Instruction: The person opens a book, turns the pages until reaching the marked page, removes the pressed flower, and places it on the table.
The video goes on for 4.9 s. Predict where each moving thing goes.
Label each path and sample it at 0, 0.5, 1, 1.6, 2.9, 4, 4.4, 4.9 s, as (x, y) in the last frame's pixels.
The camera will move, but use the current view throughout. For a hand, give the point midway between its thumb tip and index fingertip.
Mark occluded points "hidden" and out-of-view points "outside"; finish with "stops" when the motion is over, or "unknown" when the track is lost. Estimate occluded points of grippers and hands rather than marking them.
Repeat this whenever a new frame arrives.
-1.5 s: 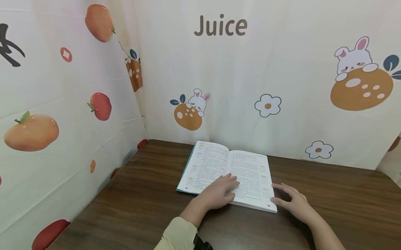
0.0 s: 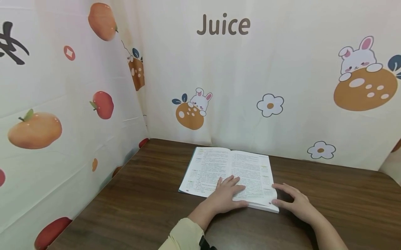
left hand: (249, 197) (248, 196) (246, 192) (240, 181) (203, 161) (185, 184) (191, 184) (234, 186)

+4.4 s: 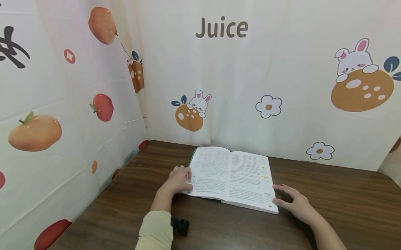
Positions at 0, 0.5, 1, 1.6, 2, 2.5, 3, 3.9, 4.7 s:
left hand: (191, 186) (233, 187) (246, 194) (248, 199) (248, 199) (249, 198) (248, 197) (243, 188) (225, 171)
right hand: (274, 195) (274, 195) (275, 195) (274, 197) (273, 196) (278, 187) (275, 193) (275, 195) unknown

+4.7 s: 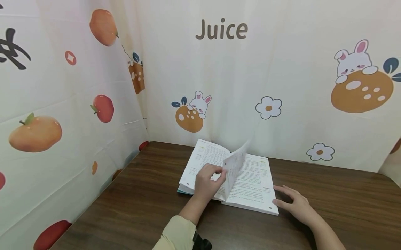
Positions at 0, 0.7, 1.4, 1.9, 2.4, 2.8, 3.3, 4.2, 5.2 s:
left hand: (225, 172) (205, 165) (192, 171) (187, 179) (189, 182) (194, 187) (203, 180) (255, 205) (251, 202)

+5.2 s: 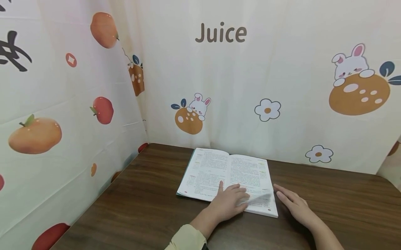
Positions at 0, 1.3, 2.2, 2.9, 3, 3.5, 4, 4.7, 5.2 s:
left hand: (250, 204) (247, 192) (234, 180) (230, 183) (230, 184) (229, 187) (227, 191) (242, 193) unknown

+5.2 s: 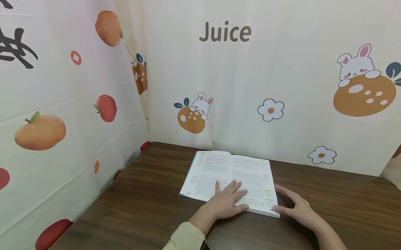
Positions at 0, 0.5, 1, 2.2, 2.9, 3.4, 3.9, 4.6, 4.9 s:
right hand: (276, 197) (275, 200) (275, 196) (280, 190) (279, 190) unknown

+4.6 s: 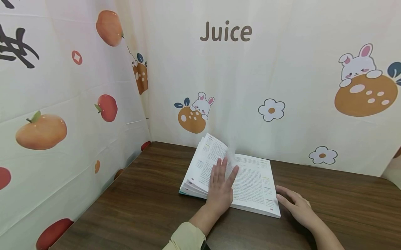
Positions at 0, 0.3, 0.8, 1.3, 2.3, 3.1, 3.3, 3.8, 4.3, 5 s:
left hand: (232, 178) (231, 176) (230, 178) (230, 178) (244, 194) (249, 200) stops

